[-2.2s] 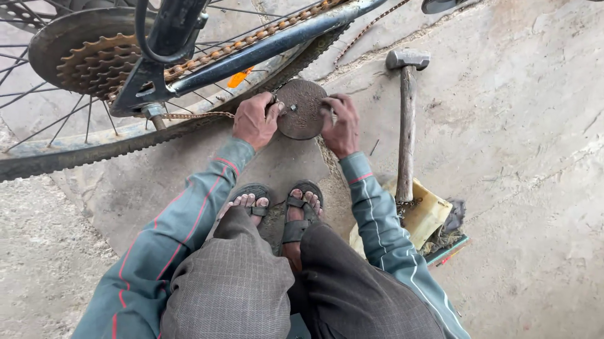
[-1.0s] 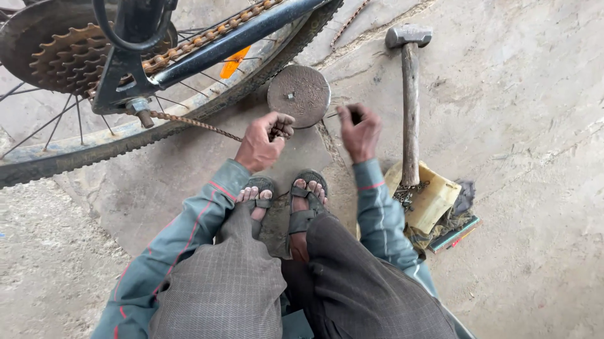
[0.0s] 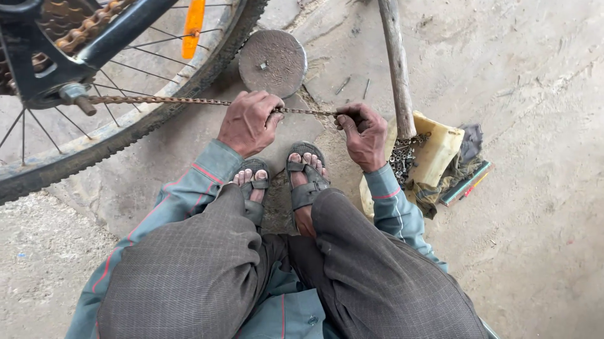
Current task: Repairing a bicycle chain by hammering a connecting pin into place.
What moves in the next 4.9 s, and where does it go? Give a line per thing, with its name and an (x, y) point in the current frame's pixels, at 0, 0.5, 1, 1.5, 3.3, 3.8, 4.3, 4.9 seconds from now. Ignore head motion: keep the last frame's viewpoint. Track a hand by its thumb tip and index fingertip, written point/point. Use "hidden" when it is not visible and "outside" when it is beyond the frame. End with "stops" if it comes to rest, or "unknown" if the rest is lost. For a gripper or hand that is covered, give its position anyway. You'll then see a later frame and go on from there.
rusty bicycle chain: (203, 101) (227, 99) (228, 99) (214, 100) outside outside outside outside
right hand: (341, 116)/(339, 110) (342, 116)/(342, 112) (340, 116)/(340, 111) (333, 115)/(328, 109) outside outside outside outside

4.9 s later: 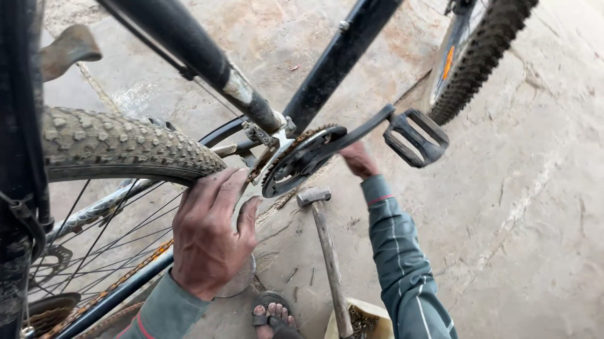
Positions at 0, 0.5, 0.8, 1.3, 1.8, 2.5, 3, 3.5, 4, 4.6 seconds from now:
rusty bicycle chain: (264, 160) (161, 148) (84, 170) (5, 205) outside (11, 205) (33, 200) outside outside (44, 312)
left hand: (257, 203)/(244, 169) (232, 201)/(223, 179) (228, 211)/(216, 187) (242, 214)/(234, 190) (239, 214)/(225, 198) (236, 216)/(228, 215) (231, 217)/(230, 220) (222, 214)/(220, 213) (227, 224)/(209, 206) (237, 223)/(234, 214)
right hand: (333, 145)/(328, 135) (386, 81)/(384, 82) (386, 81)/(383, 76) (384, 89)/(383, 79) (393, 69)/(399, 67) (383, 86)/(382, 74) (387, 92)/(388, 85) (391, 96)/(393, 93) (391, 116)/(389, 110) (395, 123)/(393, 125)

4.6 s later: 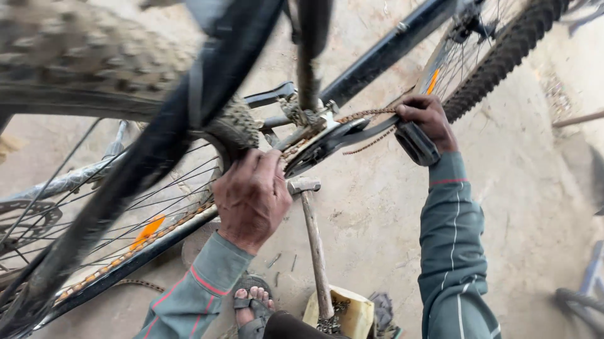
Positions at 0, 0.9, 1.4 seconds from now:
rusty bicycle chain: (297, 146) (309, 133) (298, 131)
left hand: (282, 166)/(280, 157) (323, 156)/(323, 146) (320, 153)/(321, 144)
right hand: (400, 107)/(395, 109) (369, 129)/(363, 132) (346, 131)/(341, 138)

